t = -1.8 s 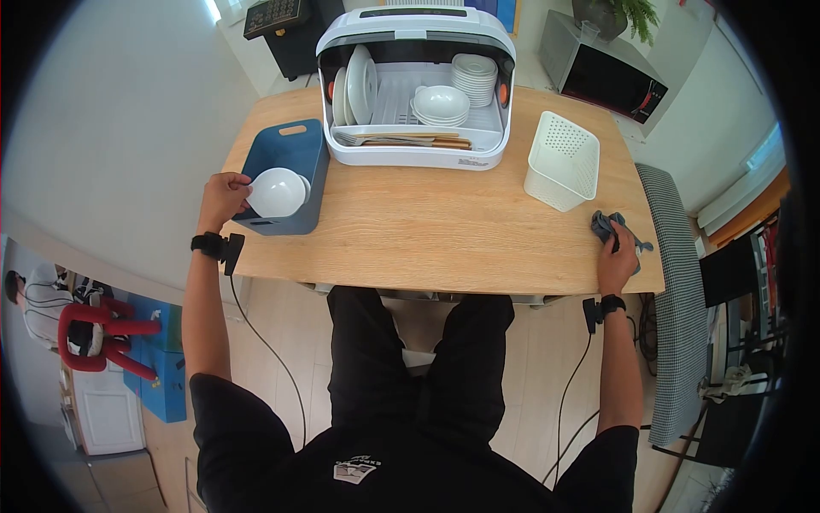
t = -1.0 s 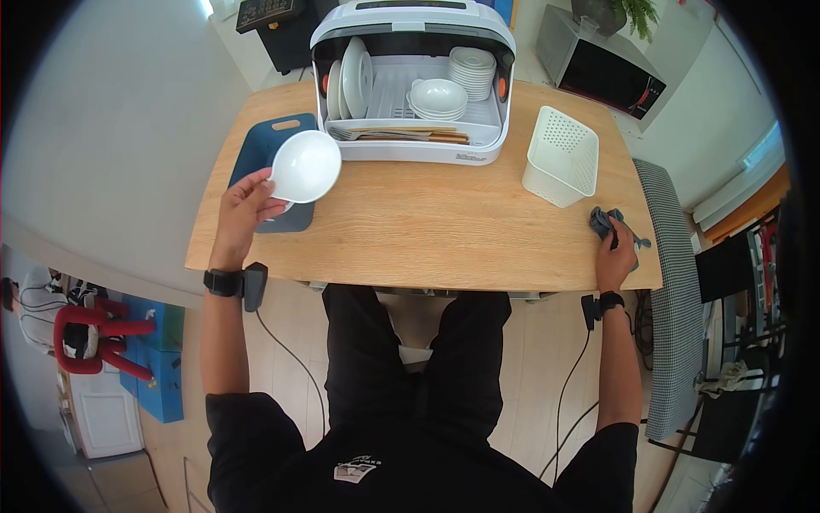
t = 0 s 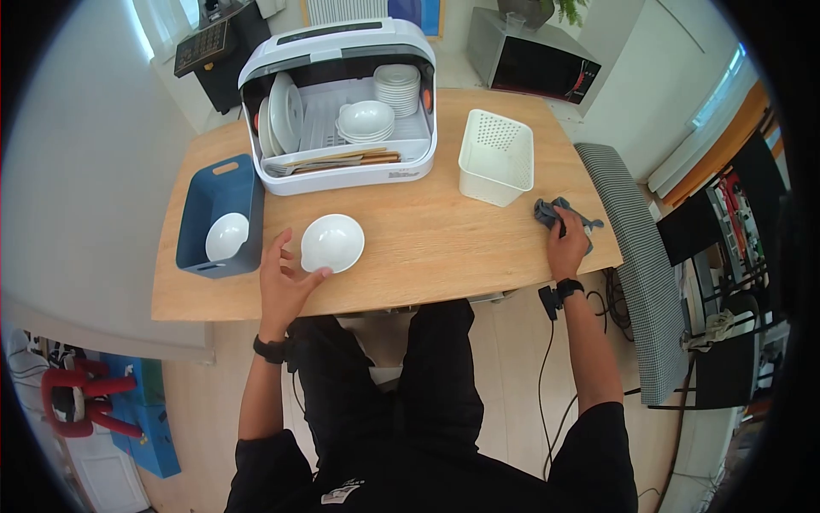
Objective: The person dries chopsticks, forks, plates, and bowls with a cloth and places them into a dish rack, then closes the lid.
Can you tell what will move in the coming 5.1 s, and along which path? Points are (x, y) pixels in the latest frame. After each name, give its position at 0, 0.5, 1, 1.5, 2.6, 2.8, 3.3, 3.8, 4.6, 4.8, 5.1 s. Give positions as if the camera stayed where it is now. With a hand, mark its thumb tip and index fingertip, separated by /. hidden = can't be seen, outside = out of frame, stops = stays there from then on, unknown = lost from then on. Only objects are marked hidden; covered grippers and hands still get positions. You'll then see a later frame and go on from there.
white bowl: (333, 244) (337, 246) (335, 250) (338, 251) (344, 256) stops
left hand: (325, 272)/(292, 236) (356, 271)/(297, 224) (356, 276)/(293, 226) (358, 278)/(295, 225) (361, 286)/(318, 234) stops
right hand: (560, 222)/(558, 209) (559, 223)/(559, 210) (552, 226)/(558, 209) (554, 224)/(559, 209) (554, 224)/(558, 210) (556, 214)/(561, 208) (548, 198)/(557, 206) (547, 219)/(554, 205) (564, 208)/(558, 213) (557, 212)/(556, 209) (553, 223)/(554, 205)

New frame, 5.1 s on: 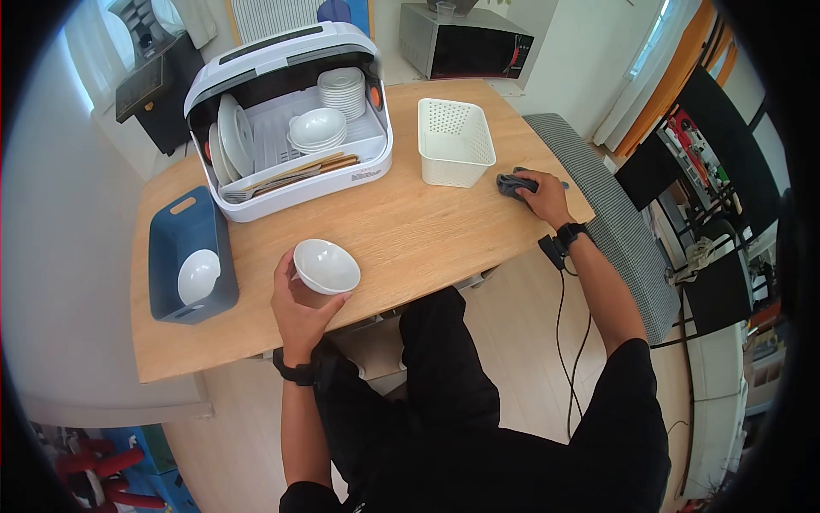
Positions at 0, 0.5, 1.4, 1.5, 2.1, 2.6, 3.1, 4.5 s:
white bowl: (327, 267) (333, 269) (329, 270) (327, 267) (330, 273) (331, 273) (348, 298) (354, 304)
gray cloth: (518, 185) (447, 197) (353, 271) (347, 266) (335, 265) (351, 273) (371, 299) (381, 310)
left hand: (344, 294)/(296, 250) (354, 298)/(303, 248) (354, 300)/(305, 249) (351, 297)/(301, 247) (349, 300)/(302, 248) (345, 298)/(301, 249) (349, 314)/(322, 273) (320, 307)/(333, 282)
right hand: (520, 192)/(518, 174) (455, 200)/(441, 180) (359, 276)/(341, 268) (351, 273)/(333, 263) (350, 263)/(335, 262) (351, 275)/(336, 261) (378, 297)/(364, 291) (390, 310)/(374, 306)

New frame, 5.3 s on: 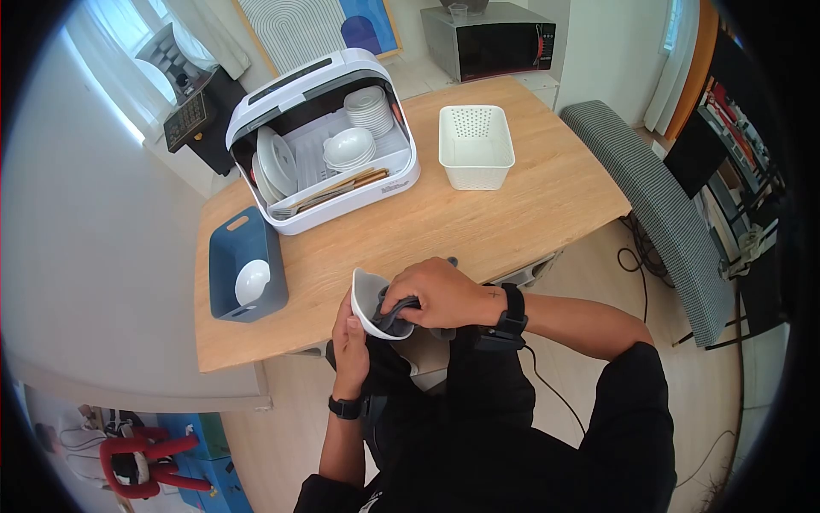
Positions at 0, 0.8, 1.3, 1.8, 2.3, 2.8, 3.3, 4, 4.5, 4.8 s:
white bowl: (378, 305) (383, 306) (369, 301) (373, 309) (393, 324) (384, 323) (362, 300) (369, 325) (372, 329) (360, 315)
gray cloth: (397, 313) (402, 310) (424, 268) (424, 278) (413, 277) (409, 277) (399, 333) (397, 310) (404, 287) (409, 288)
left hand: (350, 315)/(359, 286) (369, 324)/(356, 286) (382, 331)/(332, 282) (389, 339)/(339, 283) (392, 363)/(389, 302) (387, 365)/(381, 302) (372, 333)/(356, 286) (375, 364)/(352, 298) (366, 374)/(372, 323) (334, 327)/(353, 324)
right hand: (404, 314)/(390, 310) (413, 309)/(395, 306) (426, 266)/(414, 255) (427, 277)/(415, 264) (418, 275)/(406, 263) (418, 280)/(407, 266) (411, 326)/(396, 320) (411, 306)/(394, 297) (416, 286)/(404, 274) (421, 287)/(409, 276)

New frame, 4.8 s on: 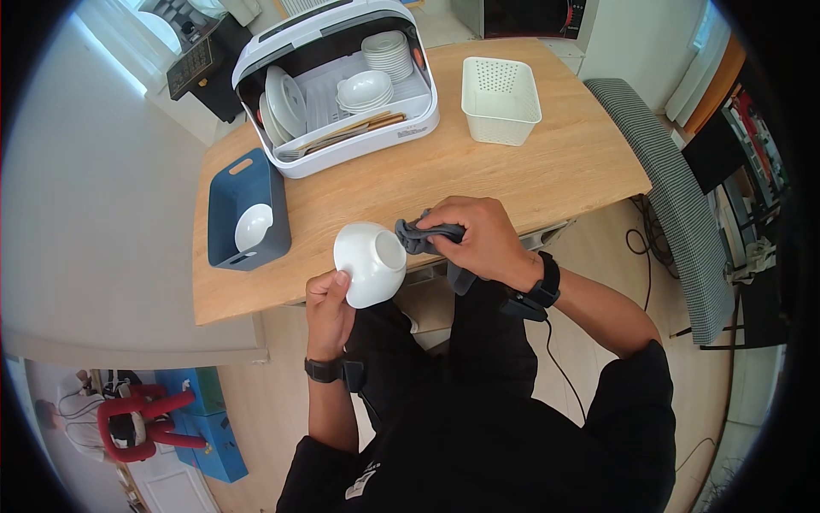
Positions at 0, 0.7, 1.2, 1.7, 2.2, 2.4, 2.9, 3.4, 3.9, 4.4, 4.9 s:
white bowl: (370, 263) (383, 243) (395, 261) (404, 277) (393, 257) (378, 247) (389, 252) (385, 252) (376, 253) (370, 224) (360, 93)
gray cloth: (425, 237) (412, 270) (413, 258) (426, 226) (441, 234) (440, 246) (427, 257) (436, 253) (568, 191) (590, 166) (592, 163)
left hand: (341, 275)/(362, 273) (380, 290)/(386, 243) (385, 303)/(399, 267) (375, 314)/(392, 276) (377, 291)/(383, 248) (381, 279)/(376, 242) (386, 282)/(388, 259) (362, 279)/(373, 261) (354, 268)/(360, 253) (360, 245)/(358, 223) (357, 102)/(359, 87)
right hand: (439, 237)/(427, 224) (427, 269)/(410, 259) (428, 257)/(413, 242) (438, 222)/(426, 210) (443, 224)/(434, 210) (441, 236)/(432, 222) (430, 249)/(417, 237) (437, 244)/(425, 232) (586, 170)/(586, 153) (578, 171)/(576, 158) (579, 170)/(578, 156)

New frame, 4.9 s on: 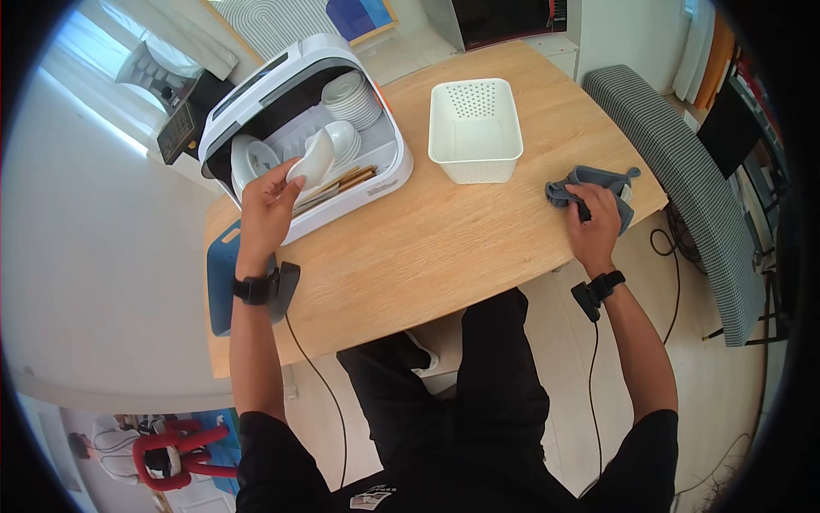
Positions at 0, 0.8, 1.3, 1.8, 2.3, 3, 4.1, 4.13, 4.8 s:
white bowl: (315, 160) (330, 137) stops
white bowl: (247, 298) (247, 298) (247, 298) (246, 296) (251, 290) (213, 282) (311, 305) (310, 304) (335, 305)
gray cloth: (591, 194) (593, 191) (585, 192) (577, 193) (575, 193) (576, 195) (574, 191) (574, 192) (509, 220)
left hand: (304, 180)/(306, 161) (345, 146)/(345, 132) (332, 186)/(318, 166) (257, 284)/(238, 273) (262, 292)/(246, 284) (244, 289)/(200, 261) (348, 320)/(288, 278) (349, 319)/(288, 278) (374, 321)/(313, 274)
right hand: (576, 204)/(573, 188) (576, 205)/(573, 188) (574, 204)/(570, 187) (575, 202)/(570, 186) (572, 201)/(571, 185) (573, 201)/(571, 183) (573, 198)/(570, 181) (572, 198)/(570, 181) (519, 224)/(507, 210)

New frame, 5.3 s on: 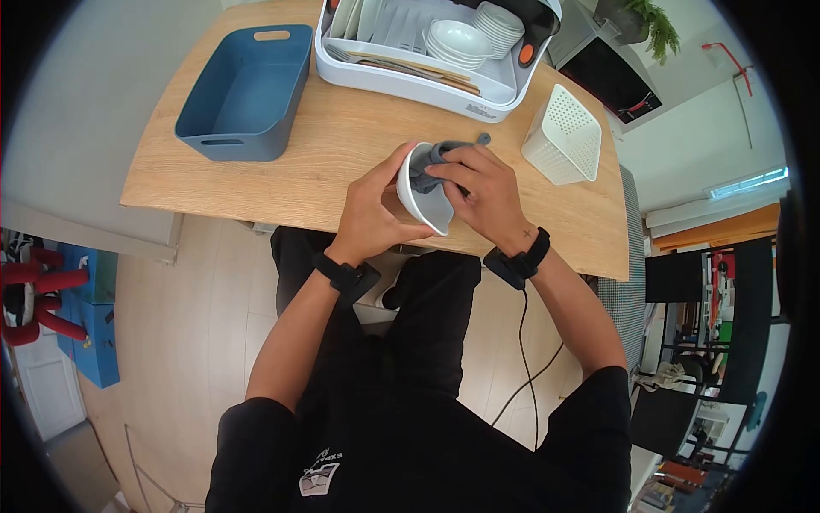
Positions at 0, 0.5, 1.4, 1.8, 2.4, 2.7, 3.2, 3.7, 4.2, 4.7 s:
white bowl: (423, 190) (429, 188) (432, 186) (421, 171) (426, 160) (433, 173) (400, 140) (399, 140) (422, 163) (436, 151)
gray cloth: (439, 167) (453, 210) (465, 213) (485, 197) (478, 162) (480, 150) (442, 178) (432, 183) (437, 138) (567, 191)
left hand: (436, 233)/(418, 143) (438, 233)/(420, 141) (441, 234)/(409, 140) (425, 215)/(389, 134) (392, 177)/(405, 170) (401, 185)/(412, 176) (397, 165)/(410, 172) (402, 188)/(409, 182) (423, 199)/(425, 192) (418, 193)/(422, 184)
right hand: (451, 183)/(434, 168) (449, 204)/(441, 190) (470, 212)/(462, 194) (491, 198)/(486, 178) (485, 168)/(484, 147) (490, 158)/(490, 135) (455, 181)/(448, 169) (449, 185)/(439, 171) (461, 144)/(450, 128) (576, 194)/(578, 178)

